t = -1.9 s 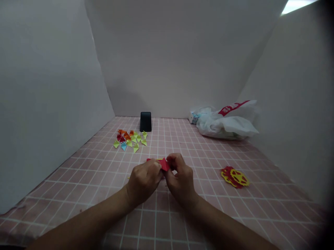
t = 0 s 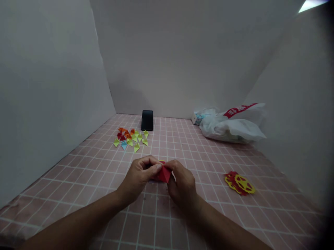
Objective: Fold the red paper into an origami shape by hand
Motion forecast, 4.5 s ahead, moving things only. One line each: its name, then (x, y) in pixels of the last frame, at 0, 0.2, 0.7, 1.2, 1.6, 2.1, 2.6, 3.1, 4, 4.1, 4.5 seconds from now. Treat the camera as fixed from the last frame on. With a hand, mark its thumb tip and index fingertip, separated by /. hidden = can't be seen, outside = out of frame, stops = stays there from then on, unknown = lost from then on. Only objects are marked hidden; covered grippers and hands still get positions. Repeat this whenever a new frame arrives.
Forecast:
small folded red paper: (165, 174) (163, 171) (163, 166) (162, 156) (160, 159) (159, 162) (162, 163) stops
left hand: (164, 165)/(161, 171) (161, 164)/(159, 168) (161, 162)/(159, 165) (159, 158)/(156, 160) (160, 160)/(158, 153) (159, 163)/(158, 154) (160, 164)/(159, 160) (160, 165)/(158, 162) (157, 159)/(161, 165) (158, 161)/(161, 163) (160, 164)/(161, 166)
right hand: (168, 169)/(163, 171) (167, 168)/(164, 168) (167, 162)/(166, 162) (163, 164)/(166, 159) (163, 164)/(162, 168) stops

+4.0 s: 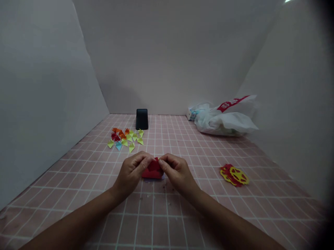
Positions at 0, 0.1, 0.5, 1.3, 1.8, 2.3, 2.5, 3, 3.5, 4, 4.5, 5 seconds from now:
left hand: (151, 158)/(155, 164) (152, 160)/(156, 162) (154, 163)/(155, 165) (154, 160)/(154, 157) (154, 161)/(154, 156) (154, 160)/(153, 156) (154, 160)/(153, 156) (154, 163)/(154, 156) (152, 161)/(150, 154) (154, 163)/(149, 157) (155, 161)/(155, 161) (156, 161)/(155, 164)
right hand: (158, 161)/(157, 168) (158, 162)/(158, 169) (158, 161)/(157, 168) (157, 163)/(156, 170) (158, 163)/(157, 170) (158, 162)/(158, 169) (158, 163)/(158, 170) (157, 165)/(159, 173) (156, 163)/(155, 166) (154, 169)/(155, 172) (159, 164)/(159, 168) (157, 165)/(159, 169)

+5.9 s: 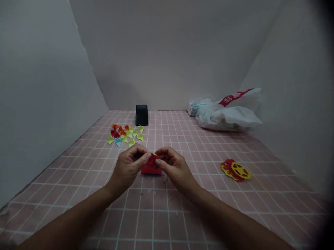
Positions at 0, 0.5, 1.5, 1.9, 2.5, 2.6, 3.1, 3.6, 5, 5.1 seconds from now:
left hand: (151, 154)/(148, 159) (151, 154)/(149, 158) (155, 159)/(153, 161) (156, 159)/(151, 162) (159, 163)/(156, 168) (160, 163)/(156, 168) (159, 162)/(155, 168) (157, 158)/(153, 164) stops
right hand: (155, 161)/(156, 156) (155, 161)/(159, 165) (157, 160)/(160, 161) (156, 158)/(159, 163) (158, 157)/(161, 164) (158, 156)/(161, 163) (157, 155)/(158, 164) stops

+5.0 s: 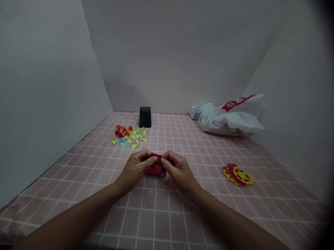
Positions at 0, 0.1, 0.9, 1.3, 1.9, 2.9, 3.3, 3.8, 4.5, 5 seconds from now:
left hand: (159, 158)/(156, 162) (159, 159)/(155, 164) (156, 156)/(153, 166) (159, 158)/(156, 161) (156, 156)/(151, 152) (154, 154)/(149, 151) (156, 155)/(150, 153) stops
right hand: (159, 158)/(161, 165) (159, 158)/(161, 165) (157, 161)/(161, 171) (163, 153)/(164, 162) (163, 154)/(161, 159) (162, 156)/(159, 158) (160, 158)/(159, 159) stops

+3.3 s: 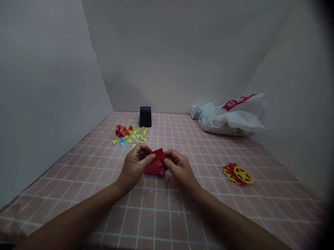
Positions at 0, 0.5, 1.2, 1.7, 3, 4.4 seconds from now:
left hand: (156, 155)/(150, 153) (157, 157)/(152, 155) (157, 157)/(152, 153) (157, 157)/(152, 155) (157, 158)/(155, 158) (159, 159)/(157, 159)

